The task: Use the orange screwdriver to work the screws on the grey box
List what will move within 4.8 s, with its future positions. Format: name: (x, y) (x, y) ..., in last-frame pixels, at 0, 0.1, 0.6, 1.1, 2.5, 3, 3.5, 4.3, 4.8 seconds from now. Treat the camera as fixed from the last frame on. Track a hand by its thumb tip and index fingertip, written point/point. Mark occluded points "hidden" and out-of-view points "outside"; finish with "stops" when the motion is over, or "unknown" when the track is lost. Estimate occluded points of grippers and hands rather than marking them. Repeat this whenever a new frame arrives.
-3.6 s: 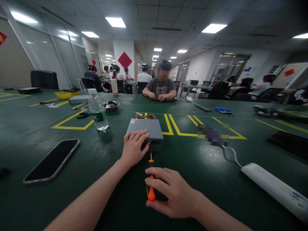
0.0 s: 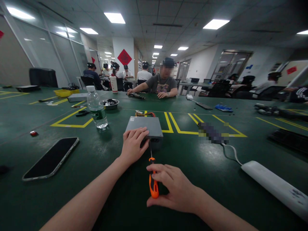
right hand: (148, 210)/(150, 181) (150, 211)/(153, 179) (150, 207)/(153, 182) (148, 208)/(148, 186) (148, 205)/(150, 185) (149, 201)/(152, 184) (149, 203)/(153, 181) (148, 201)/(151, 183) (150, 185)/(145, 175)

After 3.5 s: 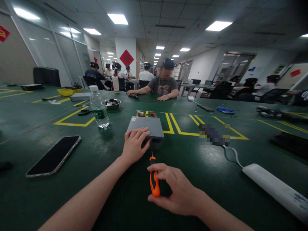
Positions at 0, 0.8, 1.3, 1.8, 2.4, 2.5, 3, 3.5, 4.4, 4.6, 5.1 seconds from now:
right hand: (150, 202)/(154, 180) (149, 201)/(152, 182) (151, 185)/(146, 175) (153, 178)/(148, 176) (155, 198)/(157, 181) (158, 201)/(152, 178) (154, 197)/(149, 178) (154, 197)/(147, 180) (153, 198)/(150, 175) (153, 201)/(155, 178) (154, 199)/(154, 179)

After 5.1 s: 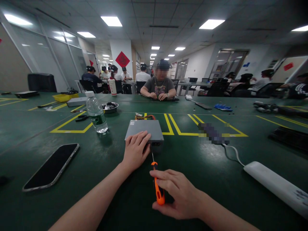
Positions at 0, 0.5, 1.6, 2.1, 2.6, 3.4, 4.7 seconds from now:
right hand: (156, 208)/(155, 187) (156, 208)/(155, 185) (153, 207)/(150, 191) (154, 205)/(154, 191) (152, 209)/(153, 192) (154, 192)/(154, 183) (155, 181)/(154, 176)

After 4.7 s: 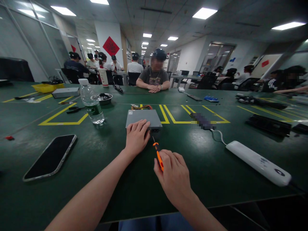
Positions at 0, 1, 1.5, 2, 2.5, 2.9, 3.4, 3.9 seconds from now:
orange and black screwdriver: (158, 153) (174, 150) (174, 150) (172, 152) (174, 150) stops
right hand: (159, 158)/(157, 155) (177, 157)/(176, 153) (176, 157)/(175, 152) (172, 161)/(172, 153) (176, 159)/(174, 151) stops

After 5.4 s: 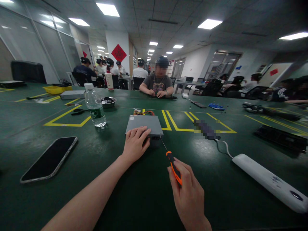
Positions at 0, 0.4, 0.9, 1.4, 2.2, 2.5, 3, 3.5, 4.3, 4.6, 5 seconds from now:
orange and black screwdriver: (172, 162) (172, 161) (171, 161) (170, 158) (175, 158) (170, 161) (164, 160) (165, 159) (157, 165) stops
right hand: (172, 170)/(172, 162) (173, 170)/(174, 161) (173, 170)/(172, 163) (166, 167)/(167, 162) (178, 178)/(176, 166) (173, 179)/(172, 172) (165, 176)/(165, 169) (166, 174)/(165, 168) (158, 191)/(152, 174) (157, 196)/(155, 173) (157, 190)/(156, 178)

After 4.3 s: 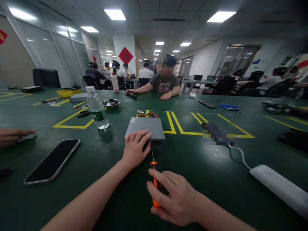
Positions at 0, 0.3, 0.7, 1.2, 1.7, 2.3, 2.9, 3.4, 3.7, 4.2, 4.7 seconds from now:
right hand: (154, 210)/(149, 186) (152, 217)/(152, 186) (153, 209)/(152, 192) (152, 214)/(151, 192) (151, 214)/(148, 190) (154, 207)/(147, 190) (153, 209)/(153, 190) (152, 211)/(153, 192) (154, 209)/(150, 194) (150, 216)/(149, 193) (150, 209)/(153, 195)

